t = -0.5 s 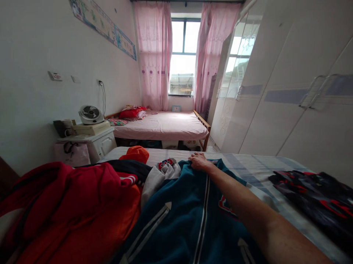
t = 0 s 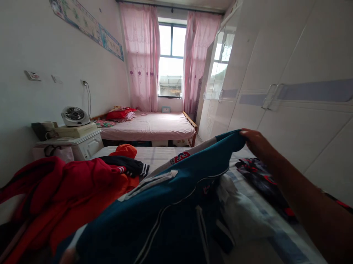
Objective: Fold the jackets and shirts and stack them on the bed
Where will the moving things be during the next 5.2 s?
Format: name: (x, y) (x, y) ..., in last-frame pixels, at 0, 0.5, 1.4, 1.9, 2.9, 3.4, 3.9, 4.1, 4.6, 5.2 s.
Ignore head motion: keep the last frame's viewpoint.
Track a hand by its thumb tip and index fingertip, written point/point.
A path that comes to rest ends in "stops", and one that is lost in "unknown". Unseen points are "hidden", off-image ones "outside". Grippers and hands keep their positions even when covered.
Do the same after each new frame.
teal varsity jacket with gray sleeves: (171, 205) (196, 180) (198, 188) (208, 217) (198, 219) (210, 239) (208, 238) (214, 241) (204, 225) (195, 218)
right hand: (240, 132)/(240, 136) (264, 131)/(264, 133) (252, 192)/(250, 187) (321, 253)/(315, 255) (225, 169)/(228, 168) (268, 189)/(262, 191) (213, 177)/(220, 182) (228, 184)/(229, 188) (254, 189)/(254, 194) (219, 151)/(219, 144)

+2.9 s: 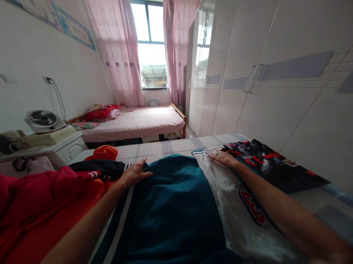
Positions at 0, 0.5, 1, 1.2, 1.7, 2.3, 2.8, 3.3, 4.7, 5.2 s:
teal varsity jacket with gray sleeves: (185, 209) (195, 227) (193, 226) (196, 230) (186, 217) (180, 209) (182, 207) (173, 200) (180, 187) (174, 184)
right hand: (209, 156)/(213, 155) (246, 171)/(241, 173) (198, 166)/(205, 170) (211, 171)/(212, 174) (234, 173)/(235, 178) (202, 140)/(202, 133) (206, 151)/(207, 153) (200, 143)/(200, 137) (238, 120)/(227, 128) (227, 189)/(225, 172)

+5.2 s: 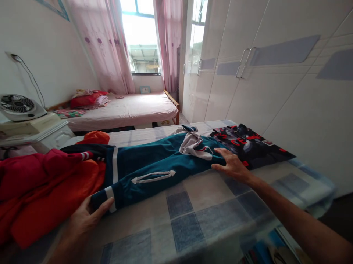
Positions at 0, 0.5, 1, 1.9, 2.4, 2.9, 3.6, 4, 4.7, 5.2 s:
teal varsity jacket with gray sleeves: (165, 163) (168, 172) (170, 177) (169, 173) (170, 171) (172, 171) (184, 163) (187, 161) (175, 172) (177, 171)
left hand: (109, 197)/(106, 194) (95, 188)/(101, 187) (110, 196)/(110, 195) (122, 187)/(121, 189) (154, 201)/(162, 185) (153, 208)/(157, 183) (194, 137)/(200, 134) (194, 127)/(198, 125) (162, 162)/(162, 149) (151, 153)/(157, 149)
right hand: (212, 164)/(212, 151) (243, 155)/(237, 158) (230, 164)/(231, 168) (210, 141)/(209, 143) (204, 139)/(205, 131) (206, 170)/(204, 157) (206, 168)/(205, 156) (208, 169)/(211, 151) (219, 163)/(214, 155) (219, 163)/(215, 159)

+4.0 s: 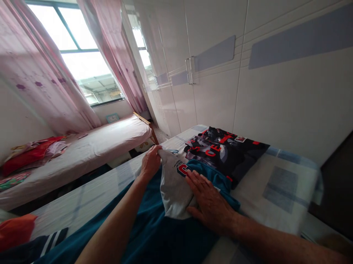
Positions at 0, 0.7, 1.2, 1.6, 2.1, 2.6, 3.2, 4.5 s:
teal varsity jacket with gray sleeves: (157, 214) (141, 247) (134, 260) (141, 256) (141, 255) outside (136, 254) outside
left hand: (158, 154)/(163, 149) (120, 235)/(119, 209) (67, 262)/(81, 243) outside outside outside (37, 262)/(58, 243) outside
right hand: (190, 208)/(185, 179) (200, 193)/(191, 183) (200, 193)/(194, 190) (203, 196)/(198, 194) (205, 197)/(201, 196) (192, 203)/(179, 194) (165, 164)/(164, 160) (191, 181)/(191, 176)

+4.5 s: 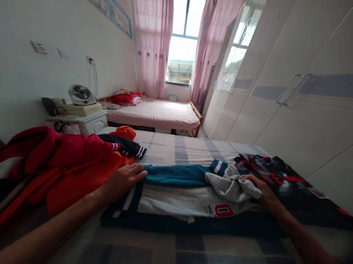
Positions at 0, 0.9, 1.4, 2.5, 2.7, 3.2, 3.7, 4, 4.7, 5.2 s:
teal varsity jacket with gray sleeves: (190, 199) (190, 199) (194, 200) (197, 198) (192, 197) (190, 196) (186, 194) (195, 193) (193, 197) (194, 196)
left hand: (139, 174)/(147, 174) (149, 168)/(150, 164) (150, 162)/(153, 156) (146, 184)/(145, 161) (135, 178)/(129, 160) (143, 164)/(144, 162) (141, 169)/(141, 161) (156, 181)/(160, 168) (126, 184)/(124, 178) (131, 176)/(135, 186)
right hand: (243, 183)/(241, 180) (234, 159)/(231, 159) (282, 116)/(271, 117) (236, 174)/(231, 178) (229, 170)/(228, 176) (232, 164)/(233, 172) (226, 164)/(227, 170) (209, 167)/(207, 157) (199, 183)/(197, 172) (199, 183)/(197, 172)

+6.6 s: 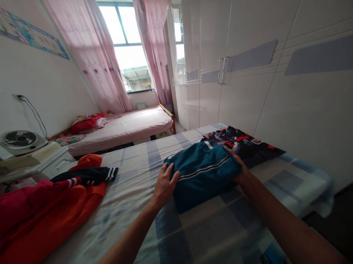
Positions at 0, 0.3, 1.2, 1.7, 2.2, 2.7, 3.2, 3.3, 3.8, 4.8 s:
teal varsity jacket with gray sleeves: (203, 175) (200, 175) (173, 194) (169, 197) (161, 204) (169, 197) (163, 194) (163, 193) (169, 190) (163, 196)
left hand: (178, 171)/(174, 164) (174, 168)/(169, 166) (148, 181)/(149, 170) (150, 182)/(148, 169) (147, 186)/(141, 168) (148, 184)/(141, 168) (151, 184)/(152, 173) (151, 184)/(152, 173) (150, 184)/(151, 173) (134, 182)/(141, 186)

